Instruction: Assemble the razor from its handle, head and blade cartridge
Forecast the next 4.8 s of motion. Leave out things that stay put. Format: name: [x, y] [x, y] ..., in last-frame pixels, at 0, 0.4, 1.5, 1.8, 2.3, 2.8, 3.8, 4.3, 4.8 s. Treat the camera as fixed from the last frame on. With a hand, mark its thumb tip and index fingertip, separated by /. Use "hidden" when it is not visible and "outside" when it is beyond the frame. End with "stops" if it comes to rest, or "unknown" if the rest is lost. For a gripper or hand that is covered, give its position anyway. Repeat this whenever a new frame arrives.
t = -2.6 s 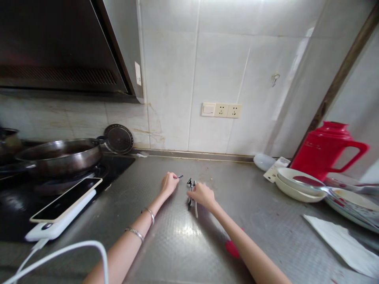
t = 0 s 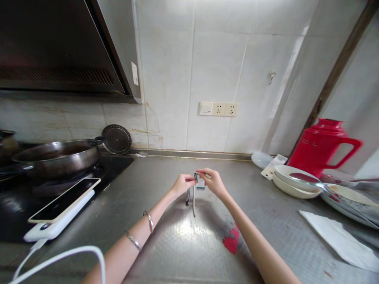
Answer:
black and silver razor handle: [188, 195] [188, 195] [188, 195] [188, 195] [188, 195] [189, 193] [193, 181] [197, 180] [238, 189]
green blade cartridge: [196, 177] [192, 171] [200, 183] stops
green and black razor head: [187, 180] [187, 180] [187, 180] [187, 180] [187, 180] [188, 181] [191, 171] [197, 170] [232, 178]
left hand: [198, 182]/[198, 185] [195, 174]/[196, 177] [188, 172]/[188, 173] [188, 173]/[188, 173] [188, 174]/[189, 175] [190, 188]/[184, 192] [193, 185]/[190, 189] [199, 186]/[195, 188] [196, 196]/[191, 196]
right hand: [199, 173]/[195, 172] [197, 178]/[196, 172] [204, 183]/[203, 183] [204, 184]/[203, 183] [204, 185]/[202, 185] [208, 180]/[205, 181] [199, 178]/[199, 176] [195, 179]/[197, 181] [236, 187]/[236, 189]

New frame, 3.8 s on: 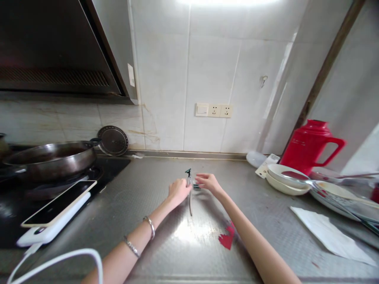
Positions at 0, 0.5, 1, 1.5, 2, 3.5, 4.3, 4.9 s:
black and silver razor handle: [189, 181] [193, 180] [232, 188] [234, 193] stops
white toothbrush: [191, 199] [191, 199] [191, 199] [193, 196] [198, 189] [244, 196] [249, 200] [249, 200]
green blade cartridge: [196, 185] [196, 185] [196, 185] [196, 185] [196, 185] [197, 183] [202, 185] [213, 193]
clear plastic cartridge case: [196, 187] [196, 187] [196, 187] [196, 187] [196, 187] [197, 184] [201, 186] [213, 194]
green and black razor head: [188, 171] [192, 170] [226, 177] [227, 181] hidden [227, 182] stops
left hand: [190, 185]/[187, 189] [196, 186]/[191, 188] [193, 195]/[188, 196] [191, 195]/[189, 196] [195, 188]/[193, 192] [196, 188]/[197, 180] [199, 190]/[200, 180] [209, 200]/[208, 182]
right hand: [196, 178]/[195, 176] [192, 179]/[193, 181] [232, 186]/[231, 187] [233, 189]/[234, 192] [224, 181]/[223, 182] [240, 189]/[239, 187] [225, 190]/[219, 182] [219, 202]/[214, 188]

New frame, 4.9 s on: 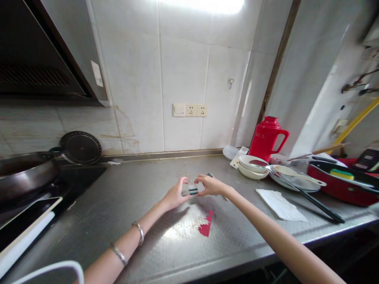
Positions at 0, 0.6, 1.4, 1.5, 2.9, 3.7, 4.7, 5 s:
green blade cartridge: [193, 189] [224, 182] stops
clear plastic cartridge case: [193, 190] [224, 183] stops
left hand: [190, 197]/[188, 180] [169, 186]/[167, 177] [154, 184]/[152, 178] [151, 186]/[149, 181] [149, 192]/[149, 187] [149, 192]/[149, 187] [208, 185]/[205, 186] [217, 184]/[213, 183]
right hand: [198, 197]/[194, 185] [230, 185]/[225, 178] [223, 179]/[221, 172] [218, 172]/[217, 170] [196, 189]/[191, 187] [196, 189]/[190, 187] [223, 181]/[225, 187] [221, 182]/[224, 190]

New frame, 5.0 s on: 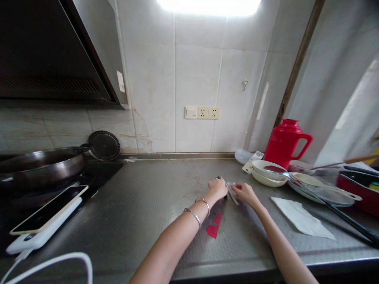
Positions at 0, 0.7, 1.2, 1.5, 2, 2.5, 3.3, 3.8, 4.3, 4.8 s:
black and silver razor handle: [224, 191] [222, 188] [192, 182] [179, 183] [174, 187] stops
white toothbrush: [232, 193] [232, 193] [229, 191] [228, 189] [228, 188] [216, 183] [195, 187] [182, 190] stops
green and black razor head: [219, 178] [219, 179] [190, 173] [177, 174] [172, 178] stops
left hand: [227, 187]/[223, 185] [229, 193]/[225, 191] [193, 187]/[190, 188] [178, 189]/[176, 190] [173, 192]/[171, 194] [173, 187]/[171, 195] [175, 190]/[172, 194] [173, 188]/[172, 194] stops
right hand: [232, 186]/[235, 194] [233, 187]/[235, 194] [229, 189]/[234, 196] [228, 191]/[232, 197] [228, 191]/[231, 196] [215, 185]/[218, 190] unknown

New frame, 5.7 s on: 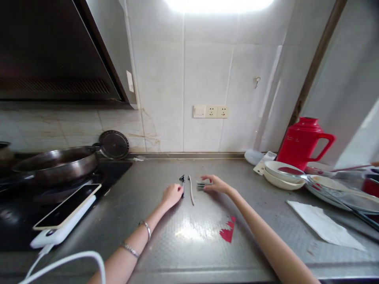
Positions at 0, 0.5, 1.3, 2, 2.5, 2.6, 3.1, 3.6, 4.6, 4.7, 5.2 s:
black and silver razor handle: [183, 187] [183, 187] [183, 187] [183, 187] [183, 187] [183, 187] [183, 187] [184, 187] [175, 179] stops
left hand: [182, 187]/[181, 194] [182, 188]/[181, 194] [170, 180]/[170, 182] [171, 185]/[173, 180] [171, 185]/[173, 180] unknown
right hand: [205, 188]/[201, 179] [201, 189]/[197, 178] [216, 180]/[213, 175] [220, 185]/[218, 182] [221, 185]/[217, 180] stops

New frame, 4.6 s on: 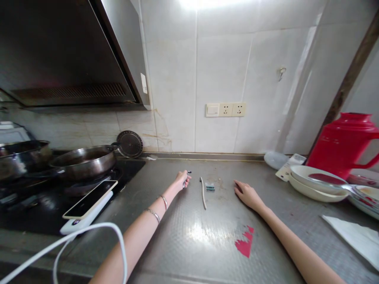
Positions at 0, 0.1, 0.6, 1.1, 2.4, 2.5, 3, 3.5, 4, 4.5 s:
white toothbrush: [203, 193] [203, 193] [203, 193] [203, 193] [203, 193] [203, 193] [204, 192] [204, 177] [212, 170] [209, 173]
green and black razor head: [189, 172] [190, 173] [191, 175] [194, 179] [194, 179] [194, 179] hidden hidden hidden hidden
right hand: [236, 189]/[233, 182] [236, 189]/[233, 182] [237, 189]/[233, 182] [236, 189]/[234, 182] [229, 182]/[227, 181] [217, 186]/[218, 188] [204, 192]/[207, 197] [208, 183]/[208, 189] [217, 172]/[215, 171] [214, 172]/[213, 174]

